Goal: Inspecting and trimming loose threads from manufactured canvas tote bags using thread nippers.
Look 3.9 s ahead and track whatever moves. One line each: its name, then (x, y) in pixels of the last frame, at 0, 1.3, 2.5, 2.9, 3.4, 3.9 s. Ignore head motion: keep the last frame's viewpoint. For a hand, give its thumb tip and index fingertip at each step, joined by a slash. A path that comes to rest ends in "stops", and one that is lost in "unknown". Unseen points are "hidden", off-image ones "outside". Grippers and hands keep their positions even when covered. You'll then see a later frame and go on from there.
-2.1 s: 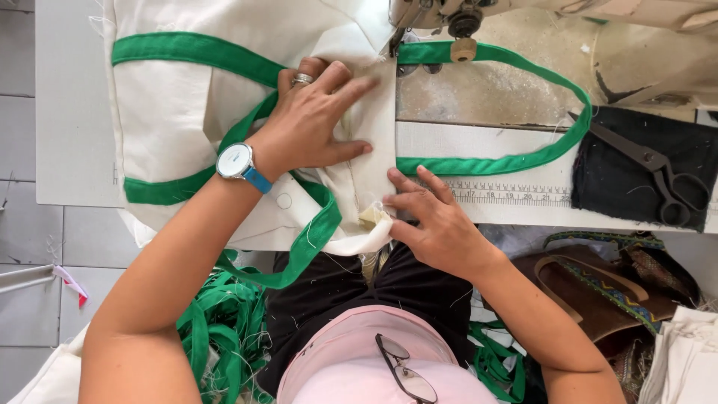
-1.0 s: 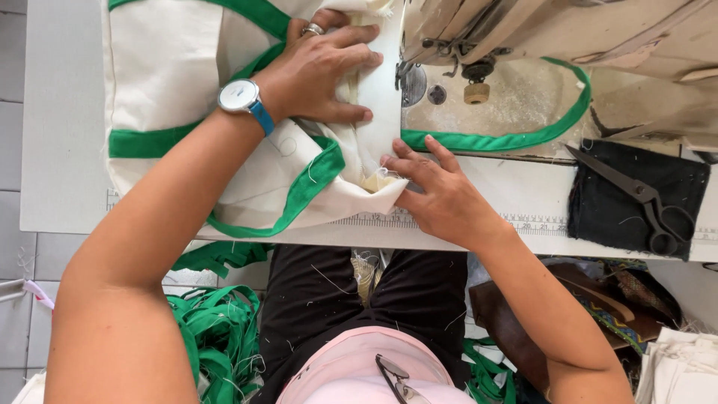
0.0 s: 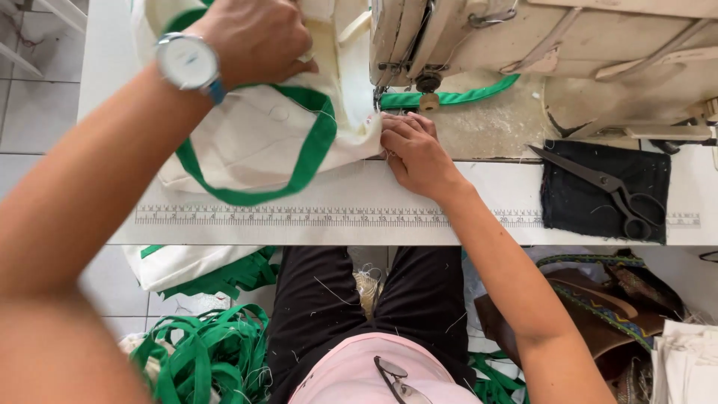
white canvas tote bag with green straps: (264, 95) (260, 132) (252, 138) (253, 135) (261, 148) (263, 145)
large black tailor's scissors: (609, 184) (609, 184) (423, 171) (463, 173) (607, 194) (614, 194)
left hand: (326, 79)/(278, 54) (342, 148)/(327, 121) (339, 134)/(340, 150) (331, 146)/(336, 163) (371, 314)/(368, 306) (276, 251)/(286, 241)
right hand: (392, 150)/(376, 145) (460, 198)/(459, 177) (365, 167)/(384, 174) (400, 152)/(408, 162) (550, 159)/(552, 146) (450, 194)/(445, 185)

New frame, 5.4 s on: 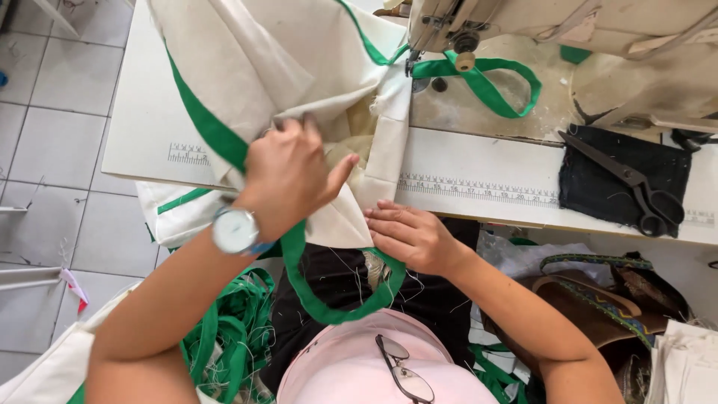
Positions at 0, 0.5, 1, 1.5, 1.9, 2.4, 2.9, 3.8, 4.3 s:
white canvas tote bag with green straps: (292, 101) (294, 96) (299, 96) (295, 99) (296, 100) (291, 87) (299, 75) (300, 60) (303, 63)
left hand: (352, 162)/(302, 146) (365, 164)/(340, 141) (390, 128)/(385, 114) (397, 138)/(396, 126) (384, 145)/(410, 131) (397, 157)/(407, 125) (394, 139)/(392, 87) (388, 114)/(389, 122) (392, 147)/(407, 105)
right hand: (377, 250)/(367, 238) (378, 241)/(376, 238) (376, 239)/(375, 239) (387, 242)/(387, 239) (389, 242)/(386, 239) (390, 240)/(391, 238) (391, 212)/(390, 208) (393, 184)/(385, 180) (390, 189)/(389, 184)

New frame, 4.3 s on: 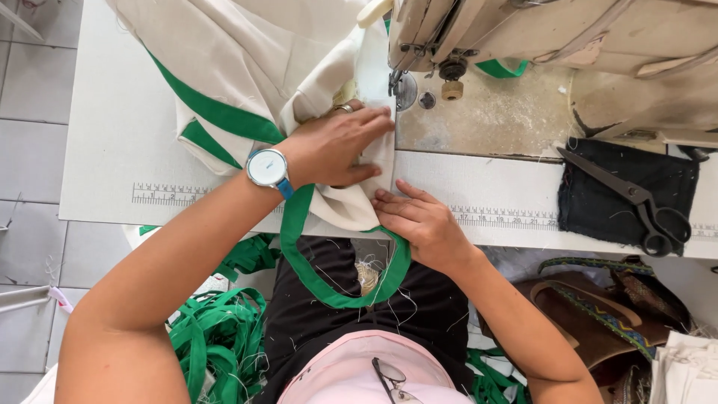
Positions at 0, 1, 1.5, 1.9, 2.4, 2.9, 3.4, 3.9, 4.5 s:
white canvas tote bag with green straps: (275, 84) (277, 63) (279, 48) (281, 41) (243, 131) (251, 153) (246, 146) (246, 135) (244, 134)
left hand: (377, 174)/(392, 128) (376, 136)/(372, 106) (362, 82)/(366, 71) (348, 61)/(330, 47) (385, 331)/(359, 315) (361, 310)/(327, 291) (375, 170)/(369, 155) (366, 161)/(378, 157) (369, 166)/(375, 161)
right hand: (376, 227)/(375, 219) (383, 188)/(377, 184) (391, 151)/(383, 145) (389, 140)/(385, 128) (390, 141)/(379, 131) (387, 157)/(378, 134) (390, 198)/(382, 172) (428, 168)/(411, 164) (420, 156)/(404, 153)

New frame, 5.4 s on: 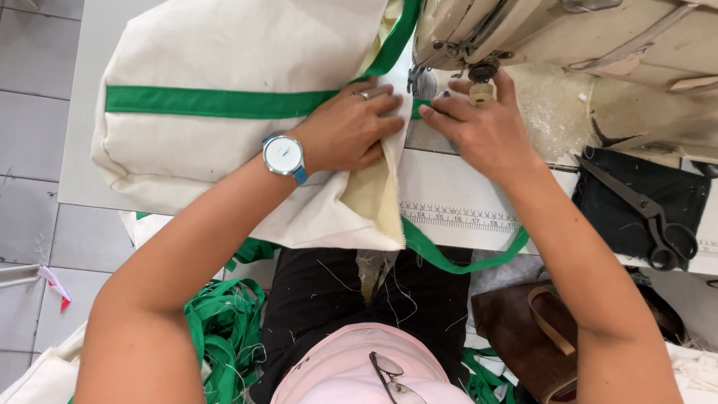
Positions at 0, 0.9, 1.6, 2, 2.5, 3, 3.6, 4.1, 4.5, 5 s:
white canvas tote bag with green straps: (252, 112) (264, 128) (274, 134) (283, 110) (275, 115) (279, 122) (276, 105) (278, 112) (268, 99) (272, 65)
left hand: (385, 146)/(396, 126) (365, 245)/(358, 241) (394, 106)/(368, 39) outside outside/(398, 41) (401, 125)/(375, 82) (405, 83)/(390, 74) (403, 174)/(408, 158) (399, 148)/(400, 128) (403, 86)/(387, 78)
right hand: (448, 113)/(424, 109) (423, 219)/(414, 203) (412, 220)/(392, 201) (401, 217)/(398, 204) (407, 217)/(402, 212) (395, 216)/(402, 216) (390, 212)/(404, 219) (408, 210)/(411, 216) (403, 189)/(410, 195) (416, 138)/(411, 146)

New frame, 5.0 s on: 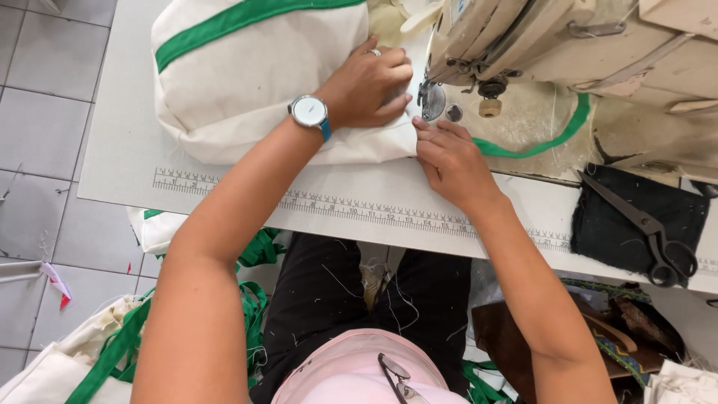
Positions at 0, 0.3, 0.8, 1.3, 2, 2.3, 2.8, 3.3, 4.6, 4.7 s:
white canvas tote bag with green straps: (286, 73) (286, 69) (284, 97) (291, 83) (281, 89) (287, 72) (294, 51) (307, 77) (273, 124) (273, 123)
left hand: (410, 97)/(395, 90) (387, 83)/(367, 62) (409, 166)/(411, 156) (407, 153)/(419, 147) (394, 147)/(388, 146) (392, 116)/(384, 119) (381, 74)/(371, 56) (315, 15)/(276, 23) (331, 292)/(340, 252) (352, 291)/(348, 274)
right hand: (421, 147)/(417, 155) (418, 148)/(413, 152) (400, 181)/(395, 175) (402, 182)/(396, 174) (408, 174)/(404, 176) (417, 150)/(404, 151) (422, 135)/(409, 134) (412, 142)/(410, 143) (382, 215)/(381, 194) (380, 220)/(380, 195)

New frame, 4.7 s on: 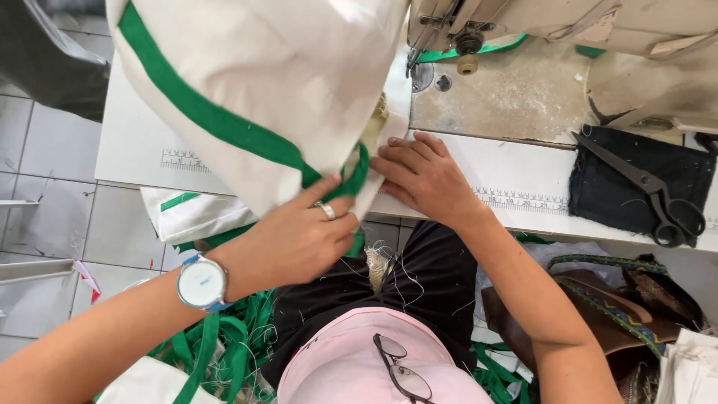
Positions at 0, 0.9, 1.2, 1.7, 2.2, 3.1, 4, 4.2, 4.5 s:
white canvas tote bag with green straps: (264, 90) (264, 93) (263, 87) (270, 66) (274, 58) (277, 38) (283, 147) (280, 127) (263, 117)
left hand: (345, 247)/(341, 231) (396, 152)/(401, 131) (390, 144)/(394, 133) (387, 105)/(393, 95) (385, 113)/(395, 107) (389, 65)/(389, 48) (443, 287)/(449, 251) (402, 140)/(395, 122) (344, 115)/(349, 83)
right hand: (372, 184)/(371, 159) (388, 196)/(380, 193) (389, 193)/(382, 191) (397, 160)/(382, 149) (390, 144)/(387, 143) (404, 107)/(392, 100) (391, 163)/(381, 128) (391, 163)/(391, 157) (380, 169)/(378, 169)

